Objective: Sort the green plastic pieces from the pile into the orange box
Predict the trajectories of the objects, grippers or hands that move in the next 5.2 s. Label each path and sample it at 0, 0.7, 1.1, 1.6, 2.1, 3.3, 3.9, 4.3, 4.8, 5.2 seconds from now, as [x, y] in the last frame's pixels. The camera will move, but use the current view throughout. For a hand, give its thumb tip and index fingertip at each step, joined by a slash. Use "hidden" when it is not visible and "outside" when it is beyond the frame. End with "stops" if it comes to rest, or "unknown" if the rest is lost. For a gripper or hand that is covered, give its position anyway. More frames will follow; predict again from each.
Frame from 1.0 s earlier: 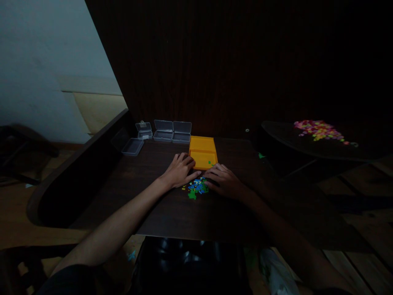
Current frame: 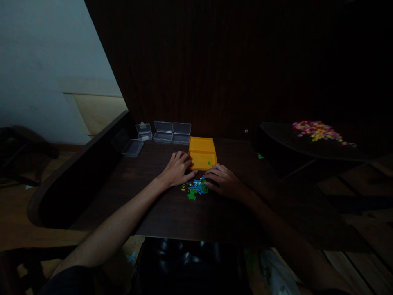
left hand: [197, 173]/[193, 167] [196, 171]/[192, 161] [198, 176]/[198, 165] [191, 164]/[196, 160] [180, 172]/[183, 174] [185, 176]/[185, 176] stops
right hand: [205, 183]/[203, 180] [205, 183]/[201, 176] [205, 183]/[202, 177] [206, 183]/[204, 179] [207, 185]/[202, 179] [208, 178]/[203, 172] [208, 171]/[205, 169] [205, 178]/[204, 180] stops

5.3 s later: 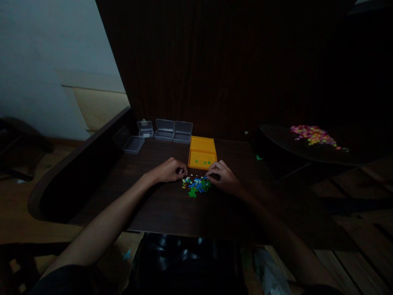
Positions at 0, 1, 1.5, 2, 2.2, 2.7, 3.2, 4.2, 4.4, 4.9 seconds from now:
small green plastic piece: [206, 176] [206, 160] [212, 165] stops
left hand: [184, 175]/[186, 177] [184, 175]/[186, 176] [185, 176]/[185, 176] [185, 178]/[184, 177] [185, 178]/[184, 178] [191, 175]/[195, 173] [197, 184]/[202, 180] [201, 187]/[205, 177] stops
right hand: [207, 177]/[205, 178] [205, 162]/[204, 163] [210, 179]/[207, 180] [212, 181]/[206, 180] [211, 181]/[204, 180] [210, 182]/[205, 181] [209, 180]/[205, 180] [210, 178]/[203, 176] stops

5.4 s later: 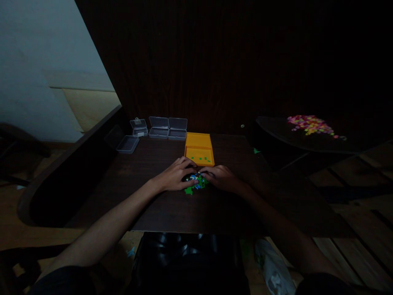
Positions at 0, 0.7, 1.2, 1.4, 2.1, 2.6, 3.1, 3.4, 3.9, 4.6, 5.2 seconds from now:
left hand: [197, 183]/[198, 175] [198, 184]/[199, 176] [197, 184]/[198, 176] [198, 184]/[197, 177] [197, 180]/[196, 174] [196, 181]/[198, 174] [197, 182]/[198, 177] [195, 179]/[197, 172] stops

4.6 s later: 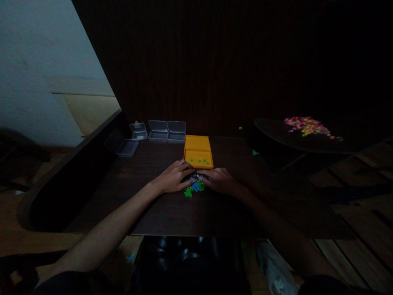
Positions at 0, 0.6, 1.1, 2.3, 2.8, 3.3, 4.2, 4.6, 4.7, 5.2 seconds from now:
small green plastic piece: hidden hidden hidden hidden hidden hidden hidden hidden [203, 175] [206, 162]
left hand: [194, 181]/[197, 172] [196, 182]/[198, 172] [196, 182]/[198, 172] [199, 186]/[200, 175] [203, 189]/[199, 177] [203, 179]/[204, 174] [189, 162]/[191, 162] [188, 161]/[191, 162] [186, 163]/[192, 162] [191, 167]/[193, 159]
right hand: [200, 179]/[197, 173] [200, 179]/[196, 172] [199, 178]/[196, 174] [210, 182]/[205, 180] [207, 182]/[206, 182] [206, 174]/[206, 176] [206, 179]/[204, 178] [205, 178]/[203, 179] [205, 177]/[203, 178] [207, 164]/[204, 165]

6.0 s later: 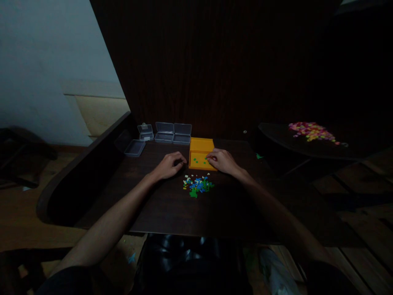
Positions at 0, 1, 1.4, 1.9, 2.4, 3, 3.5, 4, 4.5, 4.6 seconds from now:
small green plastic piece: hidden [212, 181] [217, 165] [214, 160] stops
left hand: [182, 163]/[186, 164] [195, 182]/[197, 181] [200, 189]/[200, 186] [201, 191]/[197, 187] [200, 190]/[195, 188] [190, 186]/[194, 187] [190, 185]/[193, 187] [193, 181]/[194, 184] [183, 172]/[191, 172] [183, 172]/[192, 173]
right hand: [209, 159]/[207, 159] [214, 181]/[215, 182] [217, 166]/[218, 165] [215, 162]/[213, 163] [214, 162]/[211, 164] [217, 163]/[213, 162] [210, 184]/[205, 183] [207, 187]/[203, 183] [208, 183]/[203, 180] [209, 183]/[204, 180]

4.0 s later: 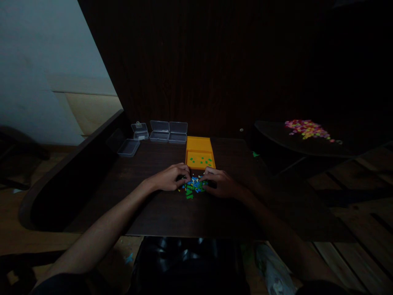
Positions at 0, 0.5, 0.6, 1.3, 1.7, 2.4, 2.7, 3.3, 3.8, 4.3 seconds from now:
left hand: [189, 181]/[190, 184] [179, 172]/[187, 172] [179, 172]/[188, 173] [181, 173]/[192, 172] [185, 175]/[193, 174] [200, 192]/[204, 186] [200, 192]/[204, 186] [201, 194]/[205, 185] [202, 201]/[209, 188] [204, 202]/[211, 186]
right hand: [203, 187]/[199, 183] [205, 182]/[200, 180] [205, 182]/[200, 180] [207, 181]/[203, 181] [209, 182]/[205, 182] [214, 185]/[206, 183] [212, 184]/[208, 184] [211, 184]/[205, 183] [211, 184]/[207, 184] [212, 184]/[209, 183]

